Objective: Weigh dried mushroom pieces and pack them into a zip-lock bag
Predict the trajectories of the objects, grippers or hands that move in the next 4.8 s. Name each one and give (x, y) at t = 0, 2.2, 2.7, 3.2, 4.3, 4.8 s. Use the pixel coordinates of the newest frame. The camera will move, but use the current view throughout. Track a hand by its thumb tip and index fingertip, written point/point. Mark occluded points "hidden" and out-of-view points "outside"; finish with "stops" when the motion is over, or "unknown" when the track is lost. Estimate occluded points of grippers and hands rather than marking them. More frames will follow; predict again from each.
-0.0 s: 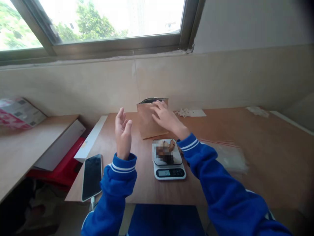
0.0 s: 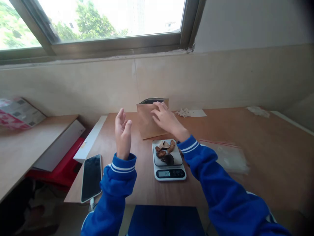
brown kraft paper pouch: (151, 119) (159, 139) (158, 139) (158, 140) (153, 117) (153, 117)
left hand: (130, 119)/(124, 109) (147, 144)/(150, 139) (147, 144)/(149, 139) (145, 143)/(147, 139) (137, 132)/(136, 130) (148, 149)/(146, 147)

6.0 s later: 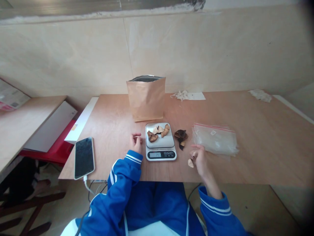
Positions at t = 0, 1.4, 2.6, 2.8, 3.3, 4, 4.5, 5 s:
clear zip-lock bag with red seal: hidden hidden hidden hidden hidden (217, 137) (228, 138) (216, 158)
pale lobed dried mushroom piece: (192, 161) (165, 138) stops
left hand: (141, 134)/(139, 135) (140, 134)/(139, 135) (139, 135)/(138, 136) (139, 138)/(137, 139) (138, 138)/(135, 138) (153, 158)/(143, 138) (153, 150)/(144, 133) (160, 163)/(153, 142)
right hand: (198, 147)/(192, 148) (183, 145)/(181, 144) (182, 158)/(175, 153) (178, 156)/(172, 150) (194, 144)/(192, 137) (210, 150)/(213, 147) (246, 137)/(246, 134) (249, 137)/(249, 135)

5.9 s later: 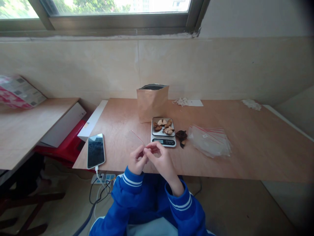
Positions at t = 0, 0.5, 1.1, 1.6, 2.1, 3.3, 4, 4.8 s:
clear zip-lock bag with red seal: (142, 146) (143, 141) (134, 139) (144, 140) (144, 145) (145, 143) (144, 141) (145, 140)
pale lobed dried mushroom piece: (168, 131) (168, 131) (168, 131) (160, 134) hidden hidden hidden hidden
brown dried mushroom piece: (157, 128) (157, 128) (157, 128) (157, 128) hidden (147, 135) (143, 137) hidden
curved tan dried mushroom piece: (168, 123) (168, 123) (168, 123) (168, 123) (168, 123) (168, 123) (165, 124) (153, 133)
left hand: (150, 151)/(148, 156) (130, 142)/(129, 152) (135, 138)/(129, 142) (144, 140)/(138, 143) (139, 141)/(132, 145) (145, 141)/(138, 148) stops
right hand: (145, 149)/(146, 149) (157, 143)/(157, 146) (168, 135)/(165, 130) (163, 132)/(161, 130) (156, 131)/(151, 128) (145, 139)/(140, 134) (162, 127)/(161, 124) (148, 137)/(147, 129)

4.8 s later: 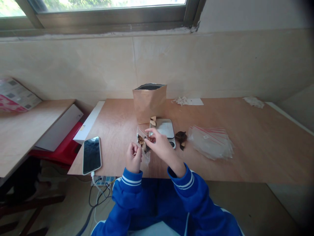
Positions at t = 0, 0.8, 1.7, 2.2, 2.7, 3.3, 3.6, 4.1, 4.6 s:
clear zip-lock bag with red seal: (142, 144) (142, 145) (143, 144) (141, 145) (143, 145) (145, 150) (156, 151) (159, 153) (159, 153)
cream dried mushroom piece: (153, 121) (154, 120) (149, 124) (143, 141) (144, 144) hidden hidden hidden hidden
left hand: (142, 145)/(136, 153) (142, 144)/(135, 153) (142, 144)/(136, 152) (139, 144)/(132, 152) (138, 145)/(135, 149) (133, 144)/(128, 140) (142, 142)/(141, 143) stops
right hand: (145, 141)/(144, 132) (157, 126)/(157, 119) (150, 125)/(147, 123) (147, 133)/(144, 133) (139, 163)/(146, 136) (160, 149)/(155, 149) (171, 145)/(170, 147) (180, 147)/(174, 143) (177, 147)/(175, 145)

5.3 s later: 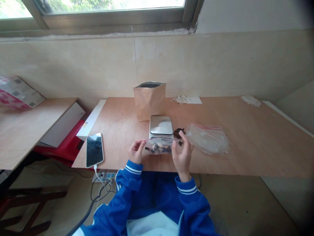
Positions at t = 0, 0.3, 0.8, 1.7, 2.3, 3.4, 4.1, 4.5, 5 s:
clear zip-lock bag with red seal: (159, 146) (154, 146) (148, 148) (147, 152) (147, 153) (147, 149) (144, 150) (144, 150) (146, 148)
left hand: (145, 141)/(145, 141) (146, 145)/(147, 144) (143, 144)/(144, 144) (144, 146)/(144, 146) (145, 146)/(146, 146) (142, 144)/(143, 145) (142, 145)/(143, 147) (140, 145)/(141, 147) (130, 140)/(137, 144)
right hand: (174, 142)/(177, 134) (149, 144)/(149, 145) (147, 143)/(148, 145) (152, 142)/(152, 148) (152, 142)/(150, 148) (151, 143)/(151, 145) (153, 143)/(155, 148) (157, 143)/(156, 147) (163, 140)/(159, 143)

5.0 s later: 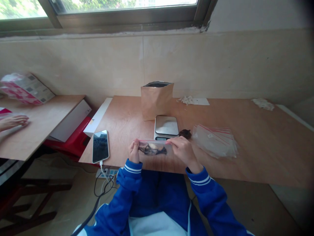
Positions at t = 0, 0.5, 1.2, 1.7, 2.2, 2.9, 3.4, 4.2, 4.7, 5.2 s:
clear zip-lock bag with red seal: (154, 148) (156, 141) (224, 144) (249, 149) (270, 153) stops
dark dried mushroom piece: (185, 134) (185, 134) (185, 134) (185, 134) (185, 134) (185, 134) (185, 134) (189, 131) (165, 127) (161, 124)
left hand: (136, 139)/(143, 143) (135, 131)/(144, 136) (142, 136)/(149, 143) (143, 137)/(148, 145) (149, 139)/(148, 136) (158, 148)/(151, 131) (157, 146)/(151, 132) (149, 87)/(148, 89) (147, 99)/(146, 92) (141, 96)/(142, 95)
right hand: (169, 140)/(165, 144) (170, 132)/(165, 137) (252, 135)/(235, 141) unknown

